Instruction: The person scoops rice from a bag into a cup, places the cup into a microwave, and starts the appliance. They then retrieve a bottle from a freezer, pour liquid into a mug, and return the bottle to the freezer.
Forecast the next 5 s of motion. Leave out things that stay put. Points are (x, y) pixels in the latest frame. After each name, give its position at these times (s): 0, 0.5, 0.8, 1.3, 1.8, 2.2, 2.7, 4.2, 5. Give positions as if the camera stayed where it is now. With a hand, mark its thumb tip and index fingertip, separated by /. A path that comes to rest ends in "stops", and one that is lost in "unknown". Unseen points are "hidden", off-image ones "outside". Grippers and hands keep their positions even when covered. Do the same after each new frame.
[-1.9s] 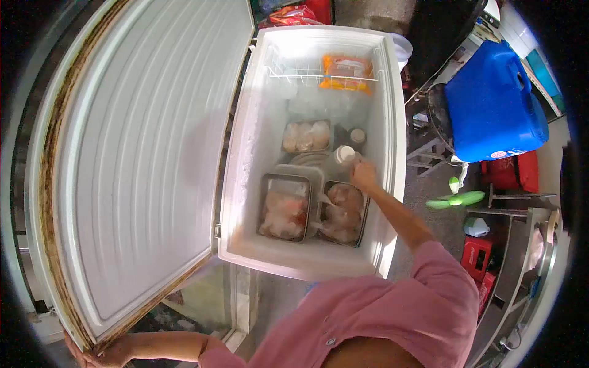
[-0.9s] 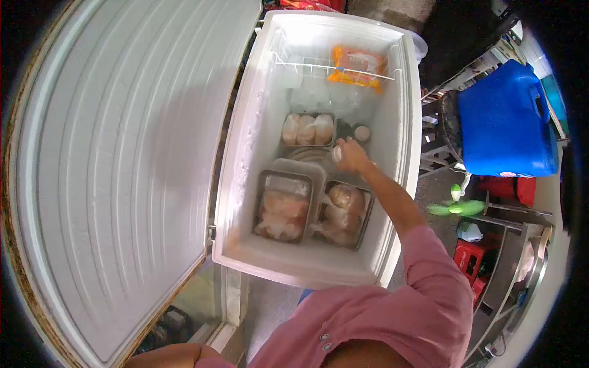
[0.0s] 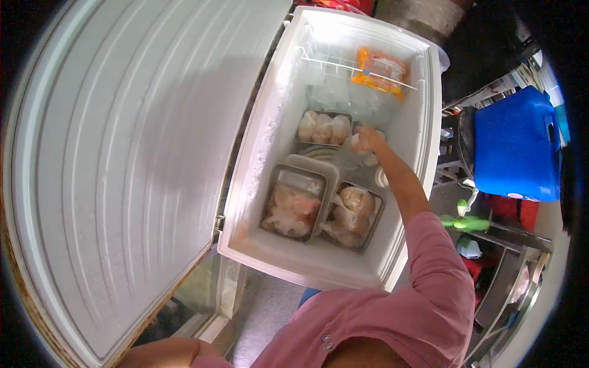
white chest freezer lid: (129, 166) (131, 194) (129, 201) (138, 156) (151, 128) (146, 155) (141, 169) (150, 144) (150, 144)
clear bottle with cream cap: (377, 177) (377, 177) (377, 177) (377, 177) (377, 177) (371, 175) (369, 176) (408, 279) (421, 287)
clear bottle with cream cap: (350, 154) (359, 148) (344, 141) (304, 147) (297, 141) (302, 133) stops
cream bottle cap: (382, 177) (382, 177) (382, 177) (382, 177) (382, 177) (386, 171) (378, 178) (450, 301) (442, 291)
left hand: (84, 349)/(76, 346) (94, 351)/(86, 351) (98, 351)/(89, 354) (89, 323)/(79, 329) (88, 306)/(74, 316) (90, 314)/(76, 326) (91, 328)/(80, 344) (391, 315)/(392, 266) (413, 345)/(414, 300)
right hand: (353, 150)/(356, 130) (365, 137)/(368, 128) (346, 121)/(358, 118) (294, 144)/(303, 130) (290, 139)/(305, 120) (364, 184)/(373, 174) (369, 183)/(372, 176) (432, 320)/(440, 242) (414, 321)/(429, 279)

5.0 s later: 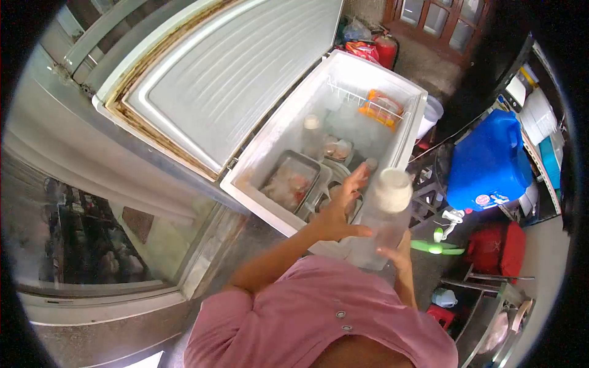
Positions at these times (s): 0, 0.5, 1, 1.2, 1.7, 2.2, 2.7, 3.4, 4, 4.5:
white chest freezer lid: (225, 83) (225, 83) (227, 70) (228, 81) (322, 100) (343, 138) (344, 122) stops
clear bottle with cream cap: (382, 219) (386, 232) (380, 233) (396, 237) (414, 259) (414, 284) (417, 285) (361, 230) (356, 218) (341, 206)
cream bottle cap: (394, 188) (386, 221) (390, 221) (417, 220) (455, 244) (446, 275) (443, 276) (370, 229) (367, 218) (358, 203)
left hand: (373, 234)/(367, 172) (392, 244)/(396, 202) (138, 72)/(115, 63) (129, 68)/(111, 67) (298, 234)/(338, 205) (353, 278)/(351, 271) (347, 274)/(352, 271) (374, 254)/(395, 230) (378, 234)/(388, 213) (371, 225)/(370, 200)
right hand: (376, 250)/(390, 216) (373, 260)/(386, 217) (370, 255)/(394, 220) (382, 258)/(404, 231) (406, 273)/(423, 255) (397, 300)/(427, 282) (398, 304)/(433, 283) (348, 256)/(379, 221) (338, 243)/(382, 215) (392, 315)/(411, 306)

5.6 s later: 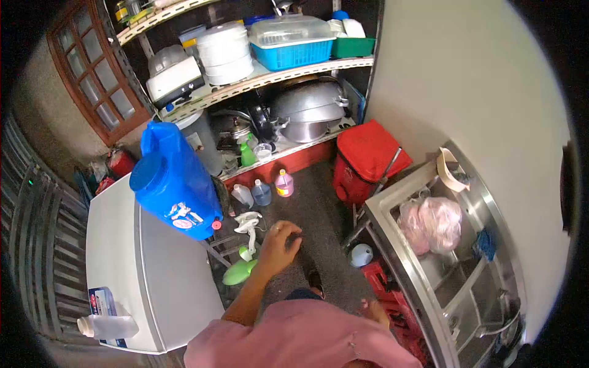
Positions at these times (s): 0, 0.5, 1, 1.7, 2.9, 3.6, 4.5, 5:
white mug: hidden hidden hidden (285, 41) (234, 108) (223, 347) (109, 292) (107, 291)
translucent dish rack lid: (291, 30) (291, 30) (289, 28) (290, 12) (282, 29) hidden hidden hidden
left hand: (299, 241)/(297, 232) (252, 211)/(249, 206) (250, 135)/(247, 131) (284, 44)/(281, 37) (224, 118)/(222, 120) (241, 361)/(232, 358) (125, 366)/(114, 365) (92, 337)/(82, 316)
right hand: (359, 304)/(363, 295) (332, 179)/(328, 170) (301, 42)/(301, 38) (301, 19)/(297, 14) (303, 42)/(299, 38) (236, 346)/(202, 334) (115, 301)/(99, 279) (114, 338)/(98, 309)

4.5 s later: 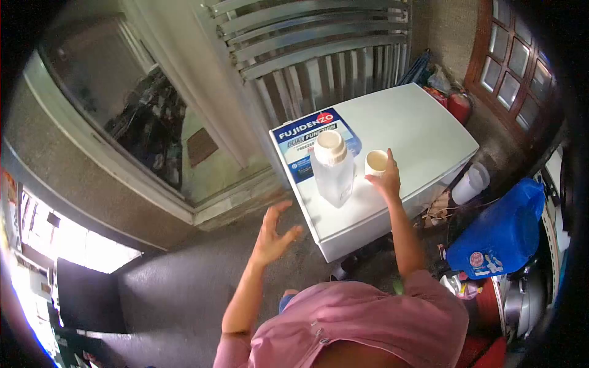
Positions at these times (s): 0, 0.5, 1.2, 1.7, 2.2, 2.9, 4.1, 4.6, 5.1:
clear bottle with cream cap: (333, 170) (337, 166) (319, 161) (309, 162) (345, 177) (364, 187) (366, 198) (366, 194) (338, 148)
cream bottle cap: (330, 144) (333, 149) (317, 144) (321, 137) (348, 154) (381, 158) (388, 135) (378, 134) (342, 122)
left hand: (300, 230)/(288, 203) (323, 165)/(353, 146) (314, 154)/(326, 141) (324, 142)/(332, 126) (333, 157)/(355, 157) (387, 148)/(390, 150) (392, 120)/(388, 130) (382, 119)/(376, 129) (337, 120)/(349, 111)
right hand: (369, 175)/(390, 149) (324, 189)/(354, 155) (300, 181)/(332, 171) (291, 177)/(327, 165) (335, 200)/(369, 193) (353, 207)/(384, 198) (355, 207)/(384, 201) (354, 204)/(384, 196) (325, 171)/(360, 164)

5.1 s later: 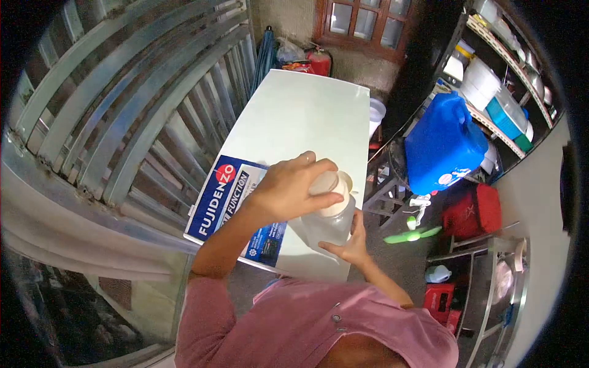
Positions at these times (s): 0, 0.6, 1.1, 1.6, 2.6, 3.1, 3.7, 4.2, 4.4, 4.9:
clear bottle with cream cap: (328, 216) (314, 222) (309, 226) (305, 229) (305, 231) (317, 237) (315, 232) (310, 231) (310, 230) (310, 225)
cream bottle cap: (328, 190) (320, 213) (311, 216) (307, 225) (306, 221) (317, 229) (315, 226) (314, 224) (312, 222) (311, 216)
left hand: (335, 197)/(329, 172) (313, 247)/(335, 184) (316, 246)/(309, 196) (317, 245)/(306, 196) (319, 246)/(304, 198) (315, 250)/(309, 204) (312, 252)/(306, 202) (317, 249)/(304, 197) (316, 248)/(302, 196) (314, 250)/(296, 192)
right hand: (321, 244)/(344, 207) (304, 251)/(331, 205) (313, 232)/(302, 206) (325, 229)/(299, 219) (300, 231)/(304, 206) (321, 239)/(302, 228) (323, 234)/(303, 221) (314, 231)/(301, 199) (317, 236)/(307, 206) (347, 200)/(349, 197)

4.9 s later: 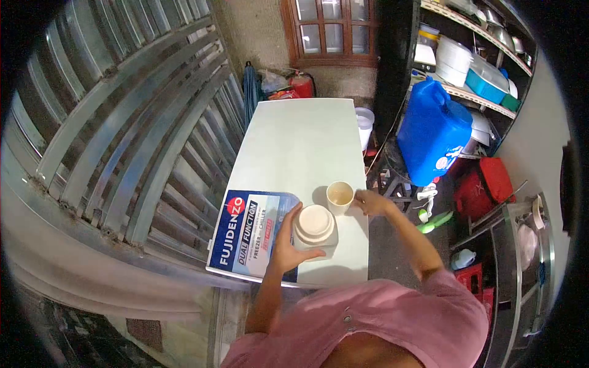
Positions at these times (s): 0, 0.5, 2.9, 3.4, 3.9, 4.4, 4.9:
clear bottle with cream cap: (316, 232) (301, 228) (299, 229) (297, 232) (295, 235) (293, 238) (287, 247)
white mug: (340, 197) (342, 213) (434, 212) (442, 199) (431, 205) (395, 155) (398, 149)
cream bottle cap: (315, 224) (297, 218) (295, 224) (289, 230) (284, 235) (279, 240) (268, 254)
left hand: (324, 254)/(297, 205) (317, 244)/(283, 212) (316, 246)/(279, 213) unknown
right hand: (349, 206)/(352, 202) (348, 225)/(344, 233) (449, 265)/(469, 233) (454, 253)/(472, 223) (450, 232)/(458, 211) (404, 167)/(399, 175) (395, 157)/(393, 159)

